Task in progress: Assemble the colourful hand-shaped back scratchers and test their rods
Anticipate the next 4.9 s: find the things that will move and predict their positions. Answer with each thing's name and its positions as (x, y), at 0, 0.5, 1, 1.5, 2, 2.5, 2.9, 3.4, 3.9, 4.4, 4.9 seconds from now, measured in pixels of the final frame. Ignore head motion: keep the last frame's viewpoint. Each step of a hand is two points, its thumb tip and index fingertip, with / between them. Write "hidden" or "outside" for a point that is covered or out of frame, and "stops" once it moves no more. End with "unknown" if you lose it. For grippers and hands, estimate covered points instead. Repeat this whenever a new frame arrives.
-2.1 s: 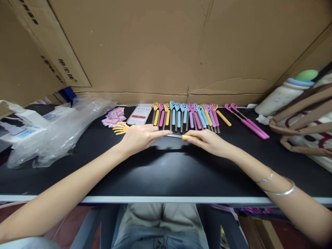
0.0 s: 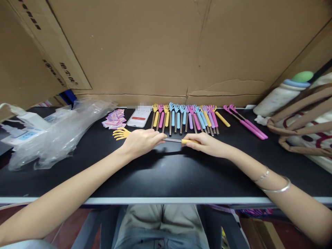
yellow hand-shaped back scratcher with metal rod: (168, 140) (169, 139) (170, 138) (168, 135) (165, 130) (165, 132) (166, 134) stops
left hand: (165, 140)/(162, 138) (163, 139)/(159, 140) (164, 139)/(161, 141) (162, 136)/(160, 136) (159, 131)/(156, 130) (160, 132)/(157, 131) (160, 134)/(156, 134) (160, 136)/(153, 137) (161, 136)/(157, 137) (161, 134)/(159, 133) (162, 135)/(163, 131)
right hand: (185, 144)/(183, 147) (185, 141)/(185, 139) (186, 139)/(186, 137) (188, 138)/(187, 134) (191, 134)/(193, 133) (192, 135)/(195, 135) (192, 137)/(196, 137) (191, 139)/(195, 138) (191, 139)/(195, 137) (191, 138)/(194, 135) (191, 138)/(193, 135)

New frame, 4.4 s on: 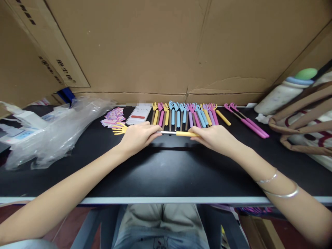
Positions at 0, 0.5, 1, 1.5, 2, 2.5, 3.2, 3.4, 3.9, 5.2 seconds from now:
yellow hand-shaped back scratcher with metal rod: (165, 132) (166, 133) (166, 133) (166, 133) (166, 132) (164, 132) (163, 135) (164, 136) stops
left hand: (161, 133)/(159, 131) (162, 134)/(163, 130) (162, 134)/(163, 130) (162, 134)/(163, 131) (161, 133)/(163, 130) (161, 133)/(163, 130) (163, 135)/(165, 132) (164, 137)/(165, 133) (165, 139)/(162, 137) (163, 139)/(168, 136)
right hand: (191, 137)/(194, 134) (191, 137)/(193, 134) (191, 136)/(193, 134) (191, 137)/(192, 134) (190, 137)/(190, 134) (188, 138)/(186, 136) (185, 142)/(183, 147) (185, 142)/(183, 148) (185, 145)/(188, 145) (186, 143)/(184, 138)

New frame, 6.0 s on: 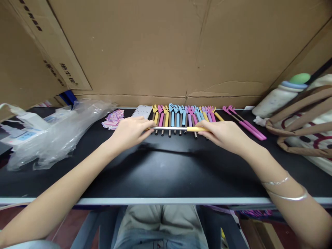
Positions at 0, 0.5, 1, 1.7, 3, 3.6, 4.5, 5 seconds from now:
yellow hand-shaped back scratcher with metal rod: (169, 128) (169, 128) (170, 130) (170, 133) (169, 136) (173, 136) (178, 133) (177, 134)
left hand: (152, 129)/(152, 128) (154, 128)/(152, 128) (154, 130)/(154, 128) (156, 134)/(157, 131) (157, 136)/(159, 134) (159, 137)/(162, 135) (166, 138)/(170, 133) (165, 137)/(167, 134)
right hand: (199, 132)/(199, 130) (199, 131)/(198, 130) (196, 134)/(195, 131) (194, 136)/(194, 134) (192, 138)/(193, 137) (194, 137)/(194, 135) (204, 129)/(204, 125) (204, 129)/(205, 126)

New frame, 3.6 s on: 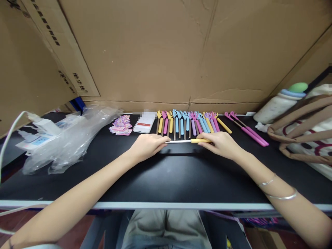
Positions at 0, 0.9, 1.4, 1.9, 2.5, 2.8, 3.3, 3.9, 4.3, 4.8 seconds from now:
yellow hand-shaped back scratcher with metal rod: (177, 142) (183, 139) (181, 140) (180, 138) (176, 137) (176, 138) (173, 139) (172, 142) stops
left hand: (165, 143)/(168, 141) (171, 144)/(175, 139) (170, 143)/(172, 140) (168, 140)/(170, 139) (164, 138)/(164, 136) (164, 139)/(164, 136) (162, 139)/(162, 137) (159, 142)/(160, 140) (159, 144)/(159, 141) (159, 142)/(157, 141)
right hand: (199, 143)/(198, 141) (207, 135)/(208, 132) (208, 136)/(208, 133) (208, 137)/(209, 134) (206, 140)/(205, 137) (204, 142)/(203, 139) (201, 145)/(200, 142) (200, 148)/(199, 146) stops

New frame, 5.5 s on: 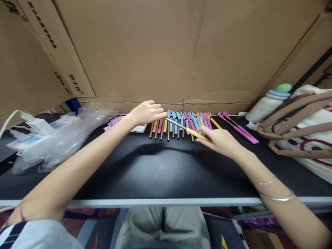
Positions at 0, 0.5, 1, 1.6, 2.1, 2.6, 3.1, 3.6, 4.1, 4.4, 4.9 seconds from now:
yellow hand-shaped back scratcher with metal rod: (175, 123) (164, 138) (163, 135) (165, 139) (165, 138) (167, 138) (166, 138) (166, 141) stops
left hand: (163, 113)/(161, 117) (151, 136)/(149, 136) (152, 136)/(150, 135) (157, 141)/(155, 138) (155, 139)/(154, 136) (156, 139)/(156, 135) (155, 138)/(157, 136) (156, 141)/(154, 140) (155, 141)/(154, 139) (154, 141)/(153, 138) (155, 140)/(151, 138)
right hand: (196, 139)/(198, 136) (189, 143)/(189, 141) (186, 137)/(185, 136) (188, 141)/(189, 138) (188, 141)/(187, 139) (190, 141)/(190, 137) (189, 142)/(189, 139) (188, 144)/(188, 141) (187, 145)/(187, 142) (188, 143)/(187, 142) (188, 141)/(189, 142)

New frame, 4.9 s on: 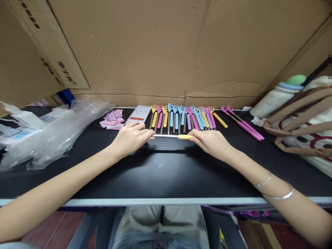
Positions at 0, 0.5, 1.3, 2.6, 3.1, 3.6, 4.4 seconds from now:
left hand: (155, 136)/(150, 134) (155, 137)/(148, 138) (154, 137)/(153, 135) (151, 133)/(155, 129) (154, 136)/(158, 133) (158, 141)/(163, 137) (155, 137)/(159, 133)
right hand: (190, 137)/(191, 138) (190, 137)/(190, 136) (193, 137)/(192, 134) (197, 135)/(195, 140) (193, 137)/(191, 143) (187, 138)/(186, 143) (190, 137)/(192, 139)

